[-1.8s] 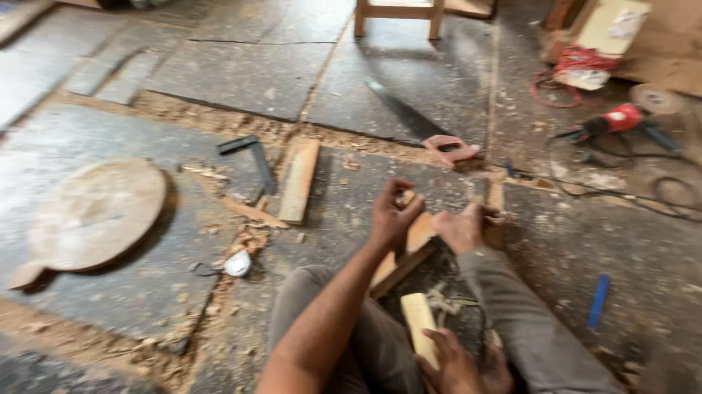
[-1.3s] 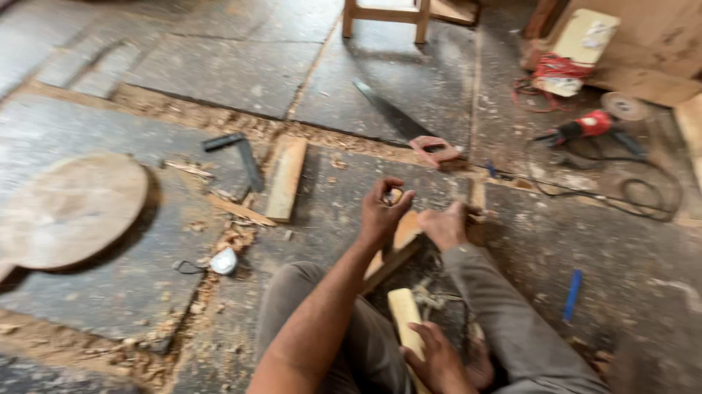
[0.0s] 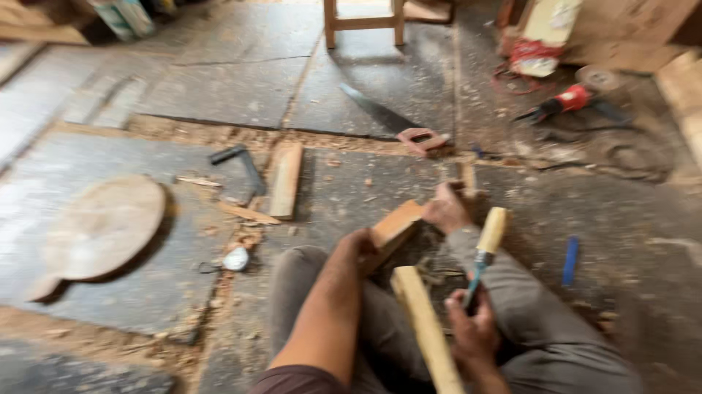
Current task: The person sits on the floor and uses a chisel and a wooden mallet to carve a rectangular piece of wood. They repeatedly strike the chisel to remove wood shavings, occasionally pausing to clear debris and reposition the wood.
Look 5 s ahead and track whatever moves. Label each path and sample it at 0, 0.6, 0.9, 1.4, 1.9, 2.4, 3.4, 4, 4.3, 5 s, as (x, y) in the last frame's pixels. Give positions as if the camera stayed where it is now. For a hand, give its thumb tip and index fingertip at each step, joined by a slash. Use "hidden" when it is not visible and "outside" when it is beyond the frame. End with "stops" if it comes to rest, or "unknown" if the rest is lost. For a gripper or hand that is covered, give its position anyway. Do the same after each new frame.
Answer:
wooden-handled chisel: (484, 259) (459, 262) (449, 268) (416, 255) (378, 212) (388, 218) hidden (387, 208) (391, 210) (383, 215)
left hand: (384, 263)/(370, 239) (379, 271)/(366, 249) (380, 274)/(368, 254) (416, 237)/(412, 217) (398, 204)/(392, 208) (408, 219)/(403, 210) (410, 211)/(402, 208) (407, 205)/(403, 195) (410, 208)/(401, 206) (405, 213)/(393, 213)
right hand: (449, 300)/(468, 274) (432, 305)/(446, 280) (427, 313)/(441, 288) (406, 299)/(415, 270) (574, 47)/(530, 5) (362, 181)/(364, 168) (413, 86)/(316, 106) (459, 155)/(361, 181) (396, 203)/(405, 192) (436, 200)/(428, 190)

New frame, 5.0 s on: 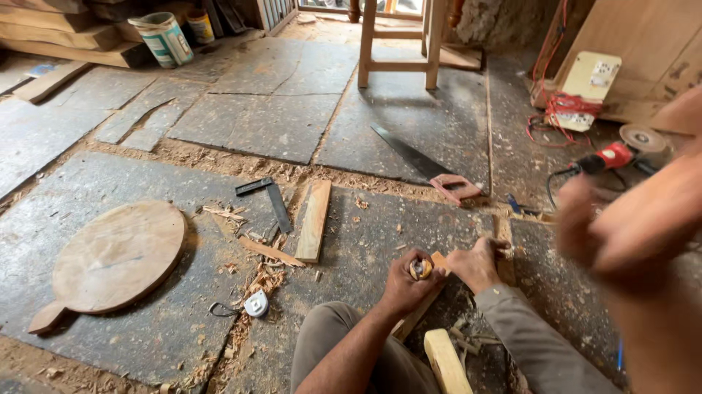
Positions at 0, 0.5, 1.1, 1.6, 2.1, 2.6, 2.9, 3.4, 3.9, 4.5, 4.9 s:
right hand: (472, 257)/(463, 245) (556, 318)/(563, 313) (472, 285)/(478, 276) (552, 323)/(557, 319) (518, 292)/(520, 300) (526, 309)/(528, 302) (515, 308)/(518, 306) (514, 321)/(524, 310) (513, 320)/(536, 303) (514, 319)/(538, 304) (465, 297)/(468, 282)

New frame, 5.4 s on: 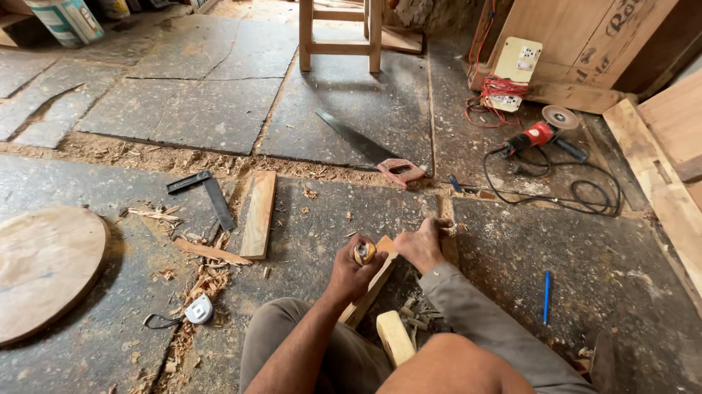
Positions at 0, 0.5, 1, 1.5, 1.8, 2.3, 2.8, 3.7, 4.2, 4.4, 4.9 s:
pale wooden mallet: (398, 344) (398, 344) (398, 344) (398, 344) (398, 344) (398, 344) (398, 344) (398, 344) (398, 344) (398, 344) (409, 369)
left hand: (385, 255)/(372, 254) (387, 251)/(376, 249) (388, 250)/(376, 249) (392, 250)/(377, 250) (388, 247)/(376, 246) (391, 246)/(378, 247) (387, 247)/(375, 246) (389, 261)/(378, 240) (390, 261)/(379, 254) (389, 260)/(378, 254) (382, 239)/(373, 240)
right hand: (409, 240)/(405, 245) (405, 237)/(403, 242) (416, 245)/(410, 247) (409, 234)/(406, 239) (409, 236)/(408, 239) (406, 236)/(403, 243) (410, 247)/(409, 255) (543, 240)/(540, 226) (500, 296)/(507, 286) (425, 259)/(420, 251) (408, 238)/(410, 238)

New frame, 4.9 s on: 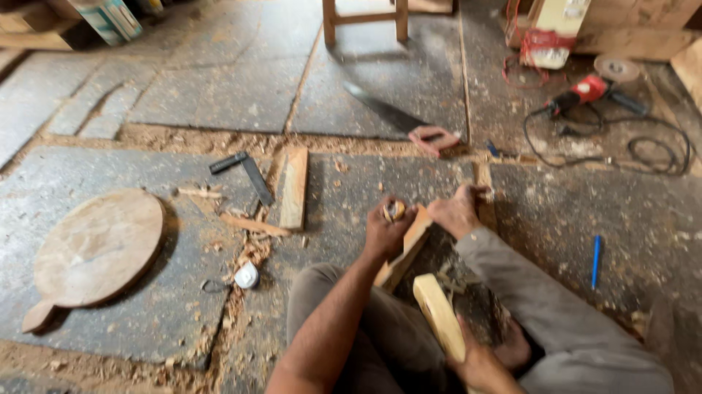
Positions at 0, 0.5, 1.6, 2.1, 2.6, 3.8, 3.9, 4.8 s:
wooden-handled chisel: (394, 213) (408, 194) (461, 256) (515, 261) (507, 259) (486, 264) (486, 262) (474, 266)
pale wooden mallet: (444, 326) (451, 343) (436, 315) stops
rectangular orange wood block: (405, 250) (405, 250) (405, 250) (408, 233) (406, 232) (395, 236) (400, 232) (401, 234)
left hand: (414, 208)/(405, 210) (434, 192)/(418, 189) (472, 213)/(462, 208) (414, 254)/(390, 224) (412, 251)/(387, 216) (403, 269)/(395, 213) (403, 260)/(390, 209) (405, 255)/(385, 214)
right hand: (441, 208)/(443, 208) (429, 267)/(426, 241) (460, 300)/(477, 272) (488, 299)/(499, 277) (482, 301)/(495, 282) (465, 304)/(478, 283) (462, 307)/(474, 284) (452, 300)/(466, 276)

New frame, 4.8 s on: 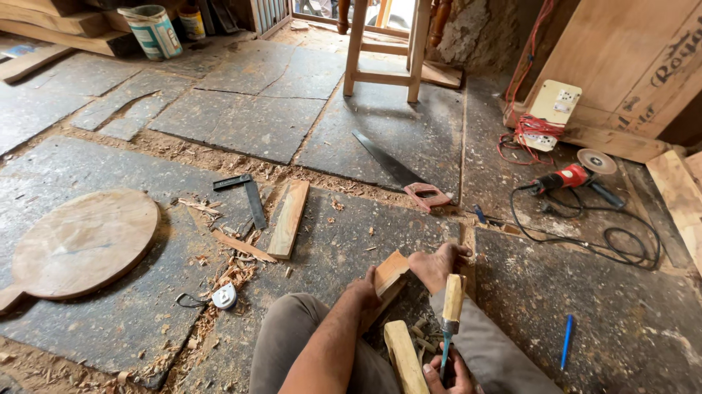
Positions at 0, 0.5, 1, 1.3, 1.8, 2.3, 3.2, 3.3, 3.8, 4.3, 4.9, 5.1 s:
wooden-handled chisel: (451, 326) (449, 323) (446, 322) (442, 325) (428, 320) (420, 321) (416, 320) (416, 320) (415, 319) (413, 320) (395, 294) (381, 256)
rectangular orange wood block: (384, 282) (386, 283) (387, 279) (386, 280) (382, 280) (382, 282) (383, 283) (383, 282) (384, 282) (383, 282) (355, 299) (355, 299)
left hand: (385, 304)/(372, 260) (387, 301)/(373, 258) (390, 298)/(376, 256) (387, 302)/(374, 260) (384, 302)/(368, 257) (382, 304)/(367, 262) (384, 288)/(369, 264) (383, 288)/(369, 264) (384, 288)/(370, 264) (388, 288)/(370, 266) (417, 263)/(414, 250) (401, 259)/(398, 248)
right hand: (424, 358)/(442, 336) (427, 365)/(443, 342) (426, 362)/(444, 339) (423, 357)/(439, 335) (416, 352)/(423, 330) (404, 352)/(408, 332) (409, 357)/(409, 344) (409, 357)/(408, 344) (410, 355)/(410, 343) (407, 358)/(405, 344) (410, 327)/(460, 284) (384, 306)/(407, 253)

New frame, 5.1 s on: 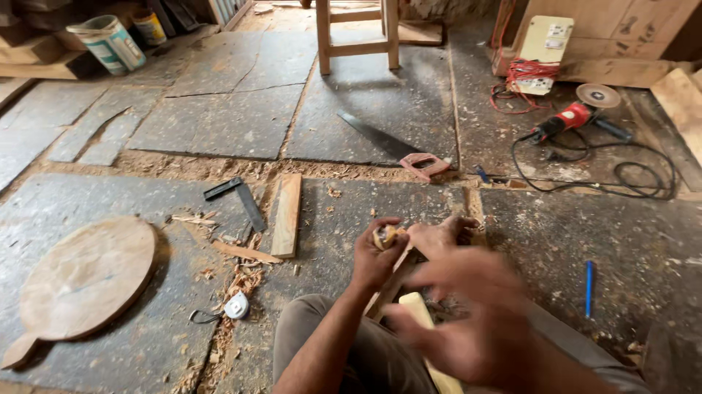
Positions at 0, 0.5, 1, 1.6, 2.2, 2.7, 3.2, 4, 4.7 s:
wooden-handled chisel: (385, 238) (395, 245) hidden hidden hidden hidden hidden (389, 254) (394, 210)
pale wooden mallet: (428, 341) (428, 341) (428, 341) (428, 341) (428, 341) (428, 341) (428, 341) (428, 341) (446, 384)
left hand: (406, 237)/(401, 225) (412, 243)/(401, 246) (420, 252)/(406, 244) (427, 255)/(411, 233) (432, 266)/(419, 231) (424, 266)/(415, 244) (432, 254)/(421, 226) (405, 258)/(401, 248) (412, 201)/(405, 207)
right hand: (390, 300)/(405, 240) (357, 353)/(353, 319) (340, 244)/(354, 217) (336, 249)/(333, 203) (346, 259)/(358, 213) (290, 325)/(275, 253) (353, 246)/(370, 211) (407, 251)/(412, 218) outside/(450, 342)

